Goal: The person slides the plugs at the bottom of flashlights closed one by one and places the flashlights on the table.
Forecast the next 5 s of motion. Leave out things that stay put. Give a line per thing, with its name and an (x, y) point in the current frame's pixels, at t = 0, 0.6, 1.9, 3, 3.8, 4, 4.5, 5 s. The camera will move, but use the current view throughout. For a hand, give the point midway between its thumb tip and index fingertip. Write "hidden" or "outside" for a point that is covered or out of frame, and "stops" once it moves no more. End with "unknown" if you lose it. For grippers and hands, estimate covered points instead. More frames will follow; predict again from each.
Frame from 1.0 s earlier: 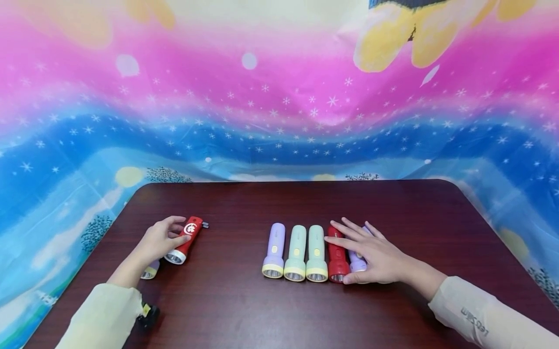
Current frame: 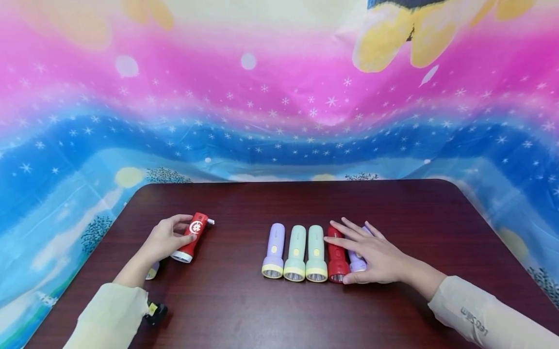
red flashlight with white emblem and rim: (191, 238) (198, 237) (217, 234) (243, 236) (259, 236) (264, 236) (277, 239) (282, 242)
left hand: (196, 228) (203, 226) (219, 222) (246, 225) (261, 223) (266, 223) (277, 226) (283, 229)

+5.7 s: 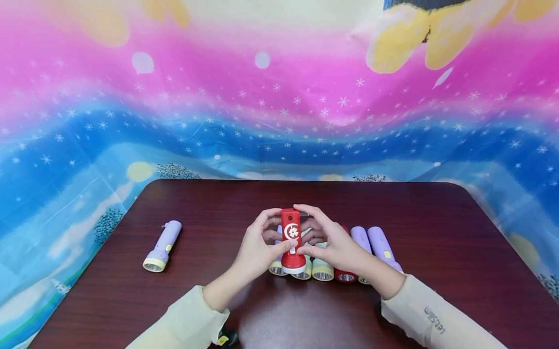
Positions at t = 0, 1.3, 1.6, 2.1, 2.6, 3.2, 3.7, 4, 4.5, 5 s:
red flashlight with white emblem and rim: (293, 240) (294, 242) (295, 244) (295, 245) (295, 246) (292, 248) (278, 245) (266, 241) (251, 235) (253, 235)
left hand: (293, 227) (296, 229) (295, 230) (296, 231) (298, 234) (294, 233) (280, 230) (268, 227) (255, 221) (257, 223)
right hand: (299, 230) (299, 232) (298, 234) (298, 234) (298, 236) (300, 234) (320, 234) (330, 239) (337, 248) (337, 254)

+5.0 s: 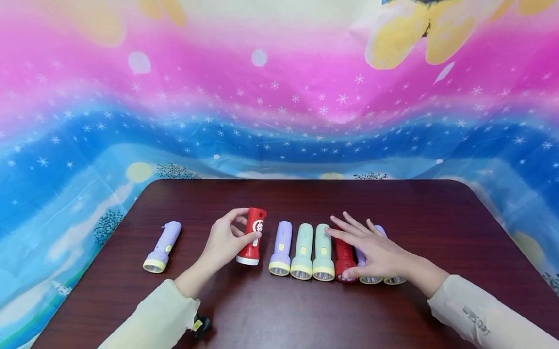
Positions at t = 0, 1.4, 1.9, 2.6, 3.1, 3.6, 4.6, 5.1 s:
red flashlight with white emblem and rim: (252, 236) (261, 244) stops
left hand: (257, 223) (269, 232) (271, 231) (255, 226) (231, 220) (197, 215) (162, 230) (167, 236)

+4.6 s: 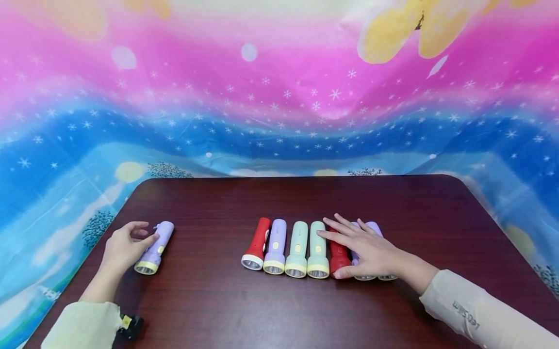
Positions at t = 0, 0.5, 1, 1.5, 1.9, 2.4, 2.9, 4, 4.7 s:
purple flashlight with yellow rim: (156, 247) (158, 247) (161, 248) (164, 243) (172, 238) (180, 233) (189, 230) (208, 223) (233, 221)
left hand: (154, 231) (159, 237) (164, 238) (168, 234) (175, 229) (182, 223) (191, 219) (209, 212) (233, 211)

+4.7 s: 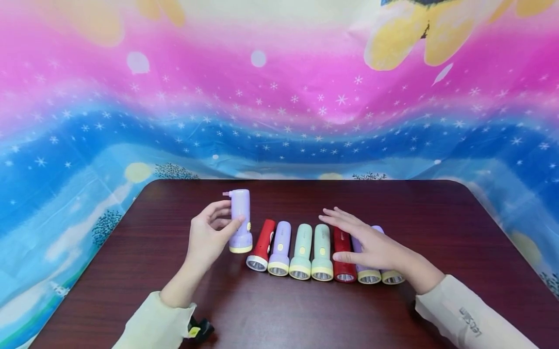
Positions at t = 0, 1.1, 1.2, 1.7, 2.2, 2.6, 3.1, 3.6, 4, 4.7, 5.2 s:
purple flashlight with yellow rim: (240, 221) (289, 226) (291, 227) (297, 231) (299, 233) (300, 235) (302, 236) (302, 235) (303, 237) (302, 236) (293, 219)
left hand: (240, 212) (290, 216) (292, 217) (299, 222) (300, 223) (301, 225) (304, 226) (304, 227) (305, 228) (303, 227) (295, 222)
right hand: (330, 238) (308, 213) (307, 214) (299, 217) (300, 220) (300, 222) (302, 223) (304, 223) (307, 224) (309, 223) (299, 208)

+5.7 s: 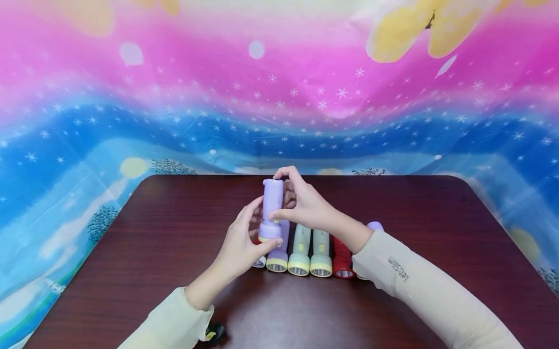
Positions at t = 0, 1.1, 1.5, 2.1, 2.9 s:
purple flashlight with yellow rim: (272, 211) (242, 221) (240, 228) (240, 236) (242, 238)
left hand: (275, 219) (244, 229) (240, 234) (241, 241) (242, 240)
right hand: (275, 197) (248, 207) (246, 213) (248, 222) (250, 223)

